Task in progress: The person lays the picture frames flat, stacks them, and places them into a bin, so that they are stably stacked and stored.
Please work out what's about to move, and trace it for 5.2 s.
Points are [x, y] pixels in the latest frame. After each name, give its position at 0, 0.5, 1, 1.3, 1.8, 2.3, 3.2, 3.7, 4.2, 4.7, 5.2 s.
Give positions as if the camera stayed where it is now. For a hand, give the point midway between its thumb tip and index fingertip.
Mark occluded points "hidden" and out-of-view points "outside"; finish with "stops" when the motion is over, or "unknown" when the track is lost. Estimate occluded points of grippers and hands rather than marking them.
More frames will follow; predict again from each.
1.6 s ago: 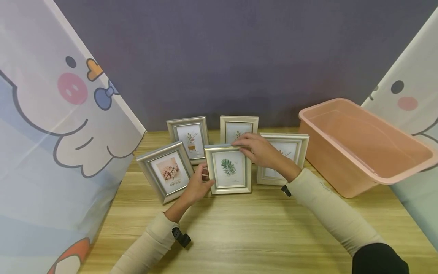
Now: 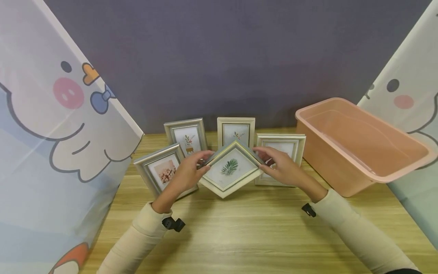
gold picture frame with green leaf print: [231, 169] [233, 171] [233, 175] [234, 177] [235, 179] [236, 178] [242, 176] stops
left hand: [211, 161] [218, 160] [224, 162] [227, 164] [230, 167] [229, 166] [211, 164] [210, 157] [210, 157] [211, 160] [212, 163]
right hand: [257, 159] [261, 171] [261, 177] [261, 176] [263, 172] [265, 171] [274, 172] stops

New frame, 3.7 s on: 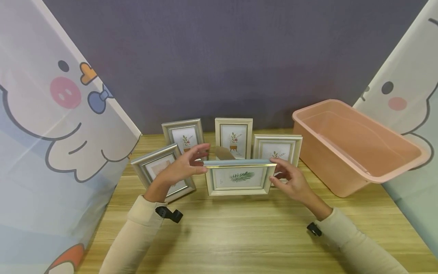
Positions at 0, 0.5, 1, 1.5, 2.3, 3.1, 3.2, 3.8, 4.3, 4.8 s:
gold picture frame with green leaf print: [240, 177] [239, 179] [239, 179] [239, 176] [241, 182] [241, 201] [241, 203] [243, 211] [243, 213] [243, 215]
left hand: [208, 158] [208, 158] [208, 160] [209, 163] [210, 167] [214, 180] [214, 182] [216, 192] [217, 193] [217, 196]
right hand: [273, 172] [272, 172] [272, 172] [272, 172] [273, 173] [267, 183] [267, 185] [266, 193] [266, 195] [265, 197]

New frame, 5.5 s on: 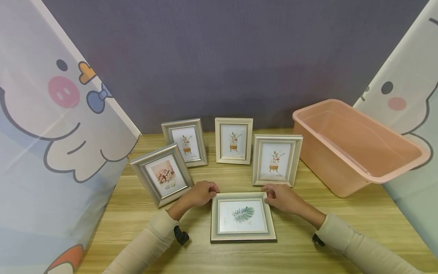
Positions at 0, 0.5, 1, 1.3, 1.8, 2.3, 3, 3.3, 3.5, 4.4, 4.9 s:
left hand: [216, 197] [219, 187] [230, 174] [238, 171] [247, 166] [255, 165] [257, 164] [257, 164] [257, 163] [252, 154] [253, 155]
right hand: [264, 198] [268, 187] [273, 173] [276, 157] [278, 139] [274, 138] [273, 138] [273, 137] [274, 136] [280, 132] [284, 135]

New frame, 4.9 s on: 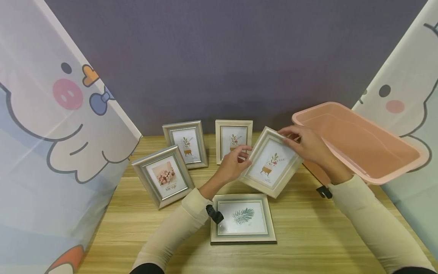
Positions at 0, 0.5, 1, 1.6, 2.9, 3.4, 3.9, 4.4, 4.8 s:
cream picture frame with deer print: [271, 162] [264, 164] [253, 165] [247, 168] [247, 166] [250, 166] [250, 166] [248, 169] [248, 171]
left hand: [253, 156] [248, 153] [245, 152] [243, 151] [234, 152] [223, 151] [221, 150] [219, 147] [218, 147]
right hand: [283, 137] [282, 142] [278, 146] [274, 156] [276, 159] [281, 160] [281, 161] stops

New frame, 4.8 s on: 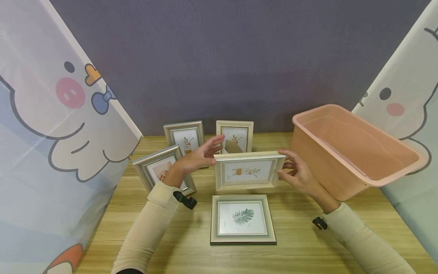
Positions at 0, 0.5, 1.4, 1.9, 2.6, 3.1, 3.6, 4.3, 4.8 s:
cream picture frame with deer print: [248, 171] [248, 171] [249, 168] [248, 168] [246, 171] [243, 177] [242, 190] [243, 206] [243, 211]
left hand: [219, 147] [220, 148] [221, 149] [219, 153] [216, 156] [214, 160] [215, 168] [215, 184] [215, 190]
right hand: [281, 165] [281, 165] [282, 164] [280, 164] [277, 165] [274, 169] [271, 177] [267, 189] [265, 194]

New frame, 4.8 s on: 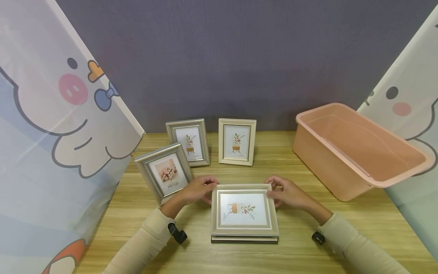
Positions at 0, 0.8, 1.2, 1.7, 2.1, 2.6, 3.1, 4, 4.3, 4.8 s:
left hand: [217, 188] [216, 193] [217, 193] [217, 194] [215, 191] [200, 174] [164, 160] [136, 177] [145, 188] [151, 193]
right hand: [267, 193] [265, 196] [265, 198] [265, 198] [265, 197] [260, 177] [246, 162] [198, 148] [183, 147] [174, 149]

